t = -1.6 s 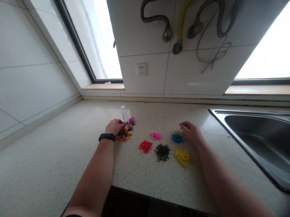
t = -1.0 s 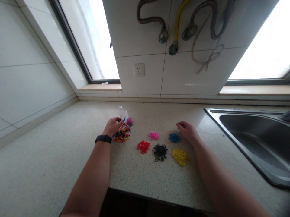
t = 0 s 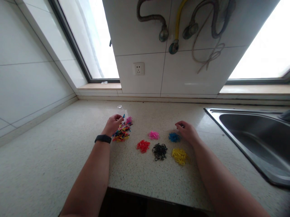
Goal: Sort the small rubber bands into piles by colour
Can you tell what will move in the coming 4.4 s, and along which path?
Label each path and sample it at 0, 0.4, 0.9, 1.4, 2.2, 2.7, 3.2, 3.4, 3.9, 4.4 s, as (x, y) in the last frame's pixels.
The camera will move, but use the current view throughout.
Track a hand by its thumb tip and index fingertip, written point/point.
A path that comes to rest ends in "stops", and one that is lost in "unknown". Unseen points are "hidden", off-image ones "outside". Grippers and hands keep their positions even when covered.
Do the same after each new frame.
blue rubber band: (124, 116) (136, 117) (152, 127) (159, 135) (176, 124) (176, 127) (173, 133) hidden hidden hidden
blue rubber band: hidden hidden hidden hidden (152, 128) (152, 128) (153, 129) (153, 129) (154, 130) (158, 137)
red rubber band: hidden (135, 122) (150, 131) (151, 131) (152, 131) (152, 131) (152, 132) (152, 132) (152, 133) (157, 138)
left hand: (124, 118)/(123, 120) (135, 119)/(134, 121) (151, 130)/(150, 132) (159, 137)/(158, 139) (151, 130)/(150, 132) (152, 131)/(150, 133) (151, 131)/(150, 133) (152, 132)/(151, 133) (153, 132)/(152, 134) (157, 138)/(157, 140)
right hand: (177, 125)/(176, 126) (176, 124)/(175, 125) (170, 125)/(168, 126) (160, 133)/(158, 133) (179, 123)/(176, 123) (180, 125)/(176, 124) (174, 132)/(173, 133) (175, 134)/(174, 135) (175, 133)/(174, 134) (162, 135)/(160, 134)

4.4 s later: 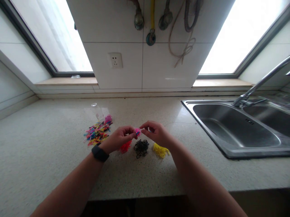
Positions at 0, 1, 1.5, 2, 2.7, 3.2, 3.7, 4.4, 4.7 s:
blue rubber band: (138, 133) (139, 133) (139, 132) (142, 128) (142, 128) (142, 127) (142, 128) (144, 126) (152, 121)
red rubber band: (137, 135) (137, 133) (138, 132) (128, 129) (125, 132) (128, 138) (129, 142) (128, 142) hidden
left hand: (137, 135)/(137, 137) (137, 136)/(139, 132) (137, 134)/(137, 133) (124, 132)/(126, 133) (122, 132)/(124, 133) (127, 139)/(128, 139) (129, 147)/(129, 147) (126, 142)/(128, 143) (125, 134)/(125, 136)
right hand: (142, 131)/(140, 130) (140, 135)/(139, 133) (141, 133)/(141, 132) (143, 128)/(145, 127) (144, 127)/(145, 126) (145, 126)/(146, 126) (144, 127)/(146, 126) (146, 126)/(147, 125) (155, 120)/(153, 119)

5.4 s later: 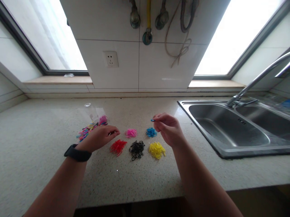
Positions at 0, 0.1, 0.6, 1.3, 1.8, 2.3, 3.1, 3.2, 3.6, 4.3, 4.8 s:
blue rubber band: (153, 120) (153, 121) (150, 125) hidden hidden hidden hidden hidden hidden hidden hidden
left hand: (119, 134)/(119, 136) (119, 133)/(119, 136) (118, 133)/(118, 135) (112, 128)/(112, 130) (87, 119)/(88, 121) (92, 134)/(90, 134) (93, 133)/(91, 135) (94, 133)/(91, 134) (93, 132)/(94, 132) (96, 128)/(96, 128) (101, 127)/(101, 127)

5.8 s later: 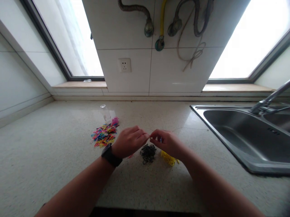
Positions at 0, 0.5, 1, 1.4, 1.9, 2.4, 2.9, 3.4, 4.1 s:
black rubber band: (150, 137) (151, 137) (151, 137) (150, 137) (152, 135) (157, 128) (160, 126) stops
yellow rubber band: hidden hidden hidden (147, 136) (146, 135) hidden hidden hidden (167, 156)
left hand: (147, 139)/(148, 137) (148, 140)/(150, 138) (149, 137)/(148, 136) (146, 137)/(147, 137) (145, 136)/(145, 136) (148, 145)/(151, 144) (154, 152)/(158, 150) (171, 163)/(168, 163) (164, 157)/(164, 156)
right hand: (151, 141)/(151, 140) (153, 139)/(153, 140) (154, 139)/(153, 139) (154, 140)/(153, 140) (157, 137)/(157, 138) (161, 131)/(160, 131) (164, 129)/(163, 129) stops

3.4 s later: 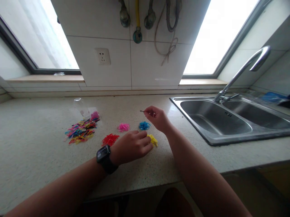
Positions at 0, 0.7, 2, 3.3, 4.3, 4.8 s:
black rubber band: (142, 112) (141, 112) (138, 114) (129, 138) hidden hidden
left hand: (149, 145)/(147, 146) (142, 141)/(143, 141) (112, 121)/(114, 121) (112, 122)/(115, 121) (87, 121)/(88, 121) (88, 125)/(88, 126)
right hand: (144, 113)/(144, 114) (143, 115)/(143, 115) (140, 117)/(141, 117) (132, 139)/(130, 138) (136, 126)/(136, 128) (137, 126)/(137, 128)

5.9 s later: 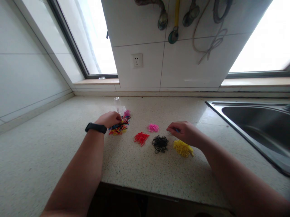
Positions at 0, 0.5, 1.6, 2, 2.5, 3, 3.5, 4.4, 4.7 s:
yellow rubber band: hidden hidden hidden (139, 112) (166, 123) (166, 124) (171, 121) (178, 142) hidden
yellow rubber band: hidden hidden hidden (138, 113) (164, 123) (164, 124) (163, 124) stops
left hand: (120, 122)/(121, 122) (120, 118)/(120, 118) (120, 114)/(120, 115) (136, 114)/(136, 114) (165, 126)/(163, 125) (165, 126)/(163, 126) (163, 126)/(160, 125) stops
right hand: (169, 130)/(169, 133) (169, 130)/(168, 132) (169, 130)/(169, 133) (168, 129)/(167, 131) (166, 128)/(165, 123) (167, 127)/(166, 126) (171, 123)/(170, 122) (181, 143)/(178, 144) (177, 138)/(177, 140)

